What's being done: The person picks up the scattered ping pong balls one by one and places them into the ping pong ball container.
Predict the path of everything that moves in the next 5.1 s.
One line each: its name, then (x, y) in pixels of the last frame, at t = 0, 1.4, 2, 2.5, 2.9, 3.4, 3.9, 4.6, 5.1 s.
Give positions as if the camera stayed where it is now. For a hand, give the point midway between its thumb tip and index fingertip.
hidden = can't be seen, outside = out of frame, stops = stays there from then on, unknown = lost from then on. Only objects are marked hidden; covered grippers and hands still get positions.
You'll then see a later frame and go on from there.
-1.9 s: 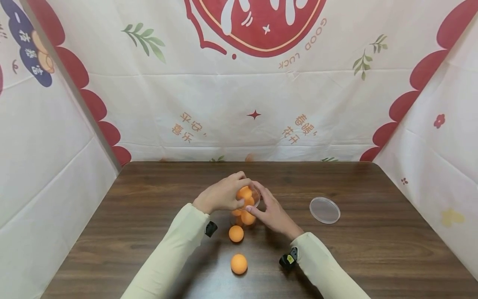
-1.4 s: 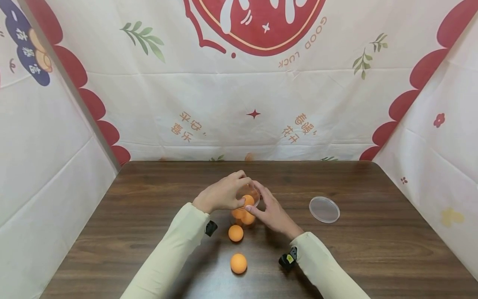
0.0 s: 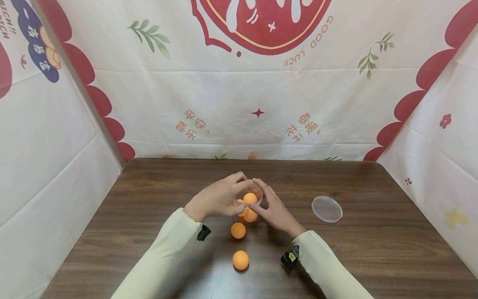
orange ping pong ball: (240, 260) (240, 260) (242, 264) (242, 266) (241, 262) (240, 249) (239, 234) (241, 198) (247, 189)
left hand: (256, 198) (259, 263) (252, 271) (254, 272) (251, 268) (249, 253) (247, 236) (251, 201) (258, 192)

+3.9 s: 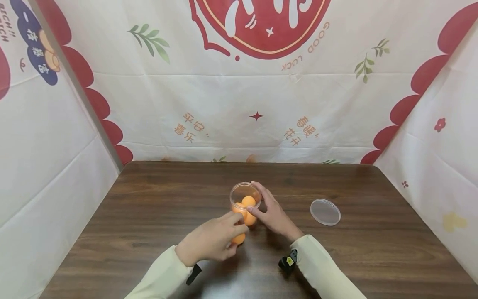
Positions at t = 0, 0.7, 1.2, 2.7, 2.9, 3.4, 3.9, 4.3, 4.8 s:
orange ping pong ball: (238, 237) (240, 201) (246, 191) (242, 196) stops
left hand: (246, 239) (250, 203) (257, 194) (257, 195) (257, 195) (252, 193) (238, 198) (238, 206) (239, 218)

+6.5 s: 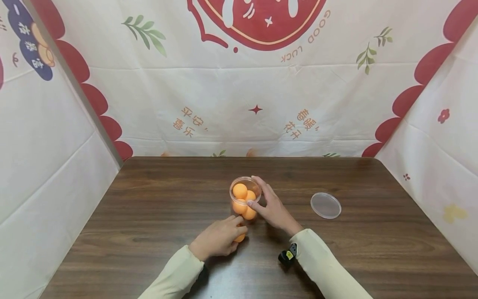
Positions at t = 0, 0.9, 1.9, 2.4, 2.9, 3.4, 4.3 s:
orange ping pong ball: (238, 235) (229, 217) (247, 181) (249, 184) (250, 187) (251, 188) (253, 195)
left hand: (248, 239) (239, 219) (257, 183) (259, 187) (260, 189) (261, 190) unknown

